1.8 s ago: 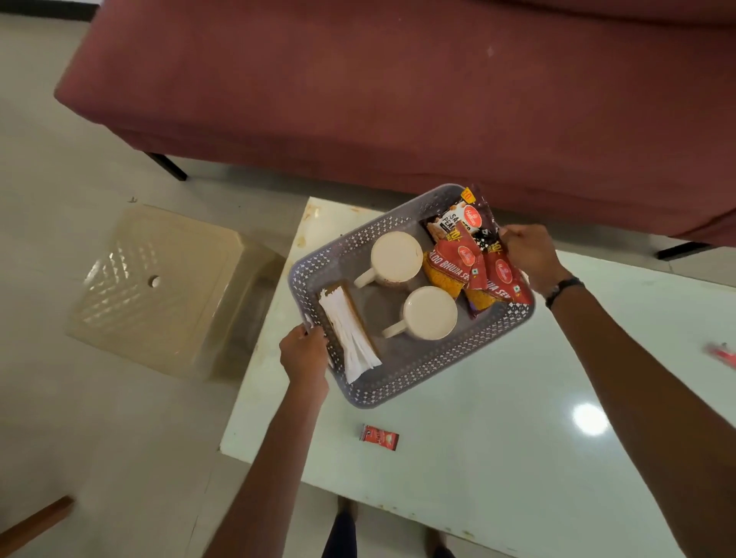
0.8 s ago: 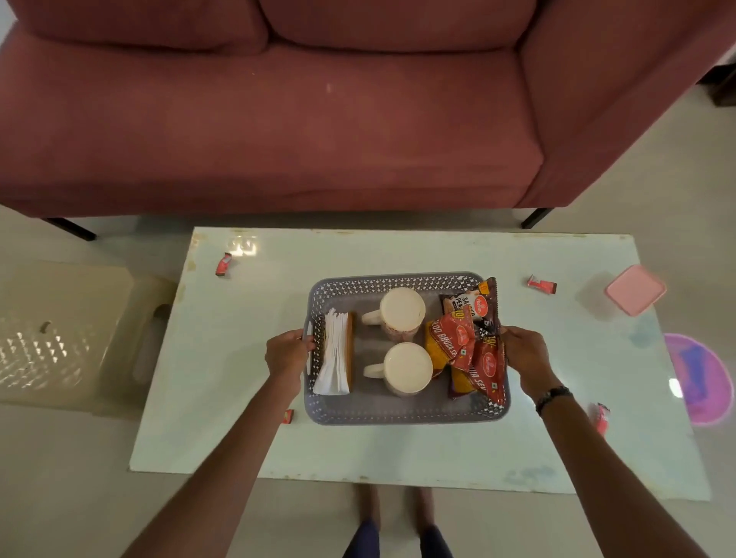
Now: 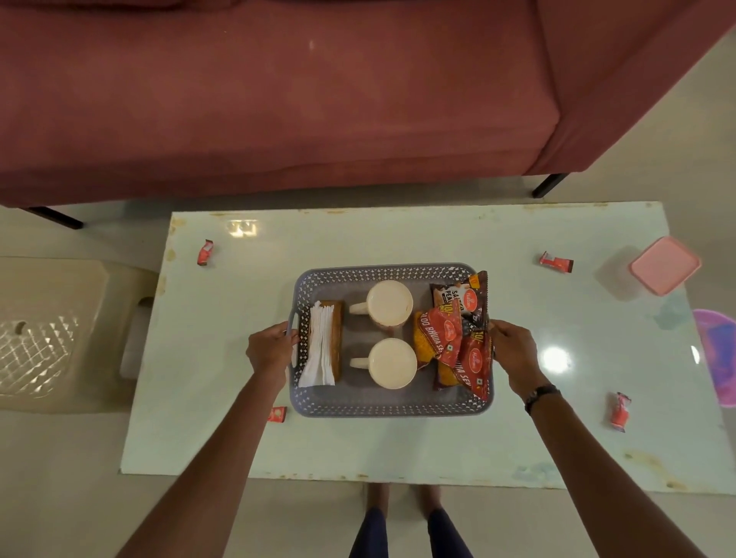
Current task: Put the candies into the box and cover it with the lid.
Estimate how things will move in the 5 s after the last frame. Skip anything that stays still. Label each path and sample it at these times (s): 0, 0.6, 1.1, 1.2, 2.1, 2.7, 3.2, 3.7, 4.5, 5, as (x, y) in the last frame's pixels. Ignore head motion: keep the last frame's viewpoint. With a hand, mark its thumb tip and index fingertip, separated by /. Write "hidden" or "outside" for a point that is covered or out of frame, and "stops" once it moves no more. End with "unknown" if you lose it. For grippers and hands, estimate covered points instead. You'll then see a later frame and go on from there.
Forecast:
pink lid: (665, 265) (665, 265) (665, 265) (665, 265) (638, 300) (615, 346) (619, 348) (617, 325) (611, 327) (611, 327)
clear plastic box: (650, 272) (650, 272) (650, 272) (650, 272) (627, 306) (582, 347) (553, 335) (540, 332) stops
red wrapped candy: (621, 411) (621, 411) (621, 411) (621, 411) (621, 411) (621, 411) (621, 411) (621, 411) (615, 416) (559, 340)
left hand: (296, 333)/(293, 327) (343, 318)/(352, 306) (543, 302)/(550, 290) (583, 304)/(586, 291) (607, 312)/(598, 307) (571, 315)/(576, 322) (554, 324)/(544, 326) (545, 322)/(524, 323) (545, 360)/(537, 363) (549, 349)/(534, 344)
right hand: (489, 322)/(475, 331) (495, 326)/(490, 311) (617, 318)/(610, 300) (649, 311)/(646, 292) (605, 314)/(647, 277) (605, 362)/(614, 306) (619, 335)/(611, 311) (630, 327)/(620, 317) (617, 417)/(615, 402) (579, 329)/(585, 307)

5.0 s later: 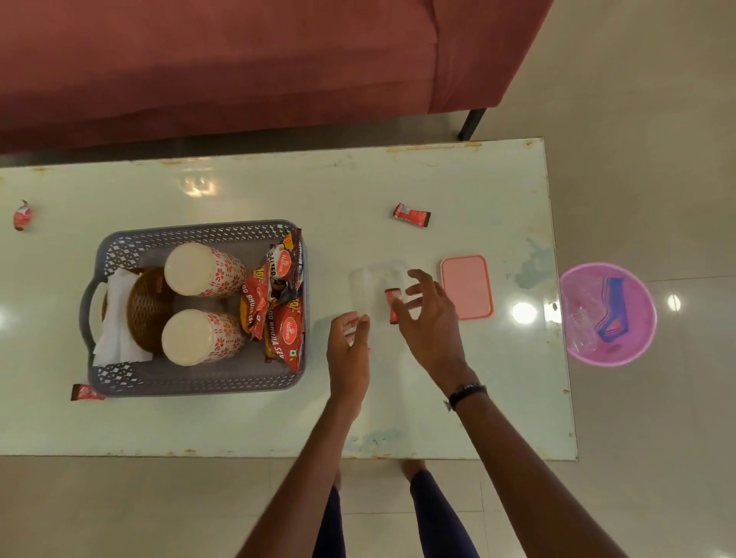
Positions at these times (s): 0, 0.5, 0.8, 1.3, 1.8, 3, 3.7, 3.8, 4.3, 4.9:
red wrapped candy: (412, 215) (408, 226) (408, 266) (399, 299) stops
red wrapped candy: (87, 392) (87, 392) (87, 392) (87, 392) (87, 392) (45, 332) (49, 309) (103, 301) (364, 278) (383, 296)
red wrapped candy: (22, 215) (22, 215) (22, 215) (22, 215) (22, 215) hidden (99, 284) (166, 276) (385, 294) (385, 294)
left hand: (365, 317)/(360, 311) (368, 307)/(356, 296) (363, 310)/(353, 295) (275, 317)/(273, 302) (78, 402)/(71, 402) (49, 326)/(42, 332) (52, 297)/(54, 299) (105, 289)/(106, 293) (365, 280)/(365, 276) (369, 312)/(359, 271)
right hand: (394, 293)/(410, 268) (417, 230)/(406, 224) (405, 261)/(395, 255) (305, 299)/(296, 285) (63, 350)/(54, 353) (81, 301)/(64, 287) (52, 287)/(43, 277) (123, 281)/(113, 269) (409, 295)/(412, 274) (457, 287)/(474, 265)

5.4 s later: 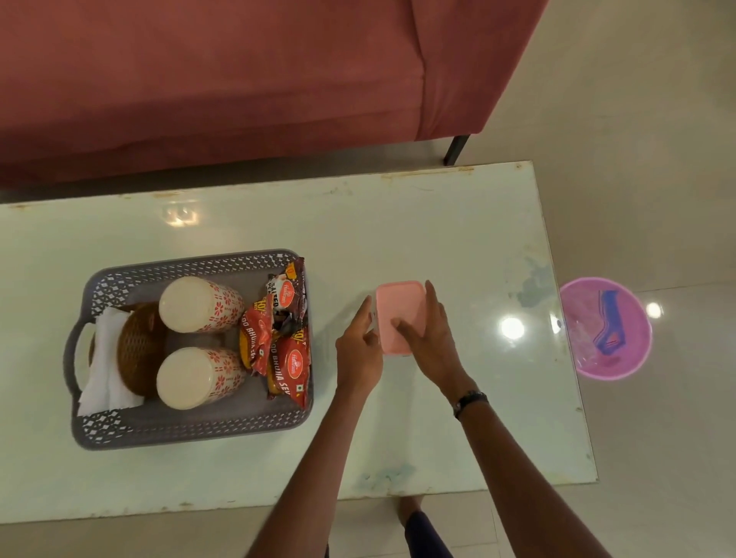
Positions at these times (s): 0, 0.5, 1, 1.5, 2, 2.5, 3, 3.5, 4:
pink lid: (400, 316) (395, 326) (393, 329) (394, 331) (392, 334) (392, 336) (358, 321) (338, 323) (336, 323)
clear plastic box: (394, 320) (392, 328) (390, 332) (391, 333) (391, 337) (391, 338) (357, 323) (338, 325) (337, 325)
left hand: (374, 326)/(368, 296) (377, 332)/(366, 311) (379, 347)/(365, 318) (377, 358)/(365, 324) (369, 315)/(367, 307) (366, 314)/(365, 308) (384, 392)/(377, 346) (370, 408)/(354, 360) (367, 372)/(350, 333)
right hand: (395, 319)/(430, 282) (418, 322)/(419, 297) (415, 325)/(412, 302) (415, 330)/(417, 316) (407, 306)/(405, 299) (408, 304)/(407, 300) (382, 327)/(385, 299) (360, 329)/(364, 301) (374, 355)/(374, 334)

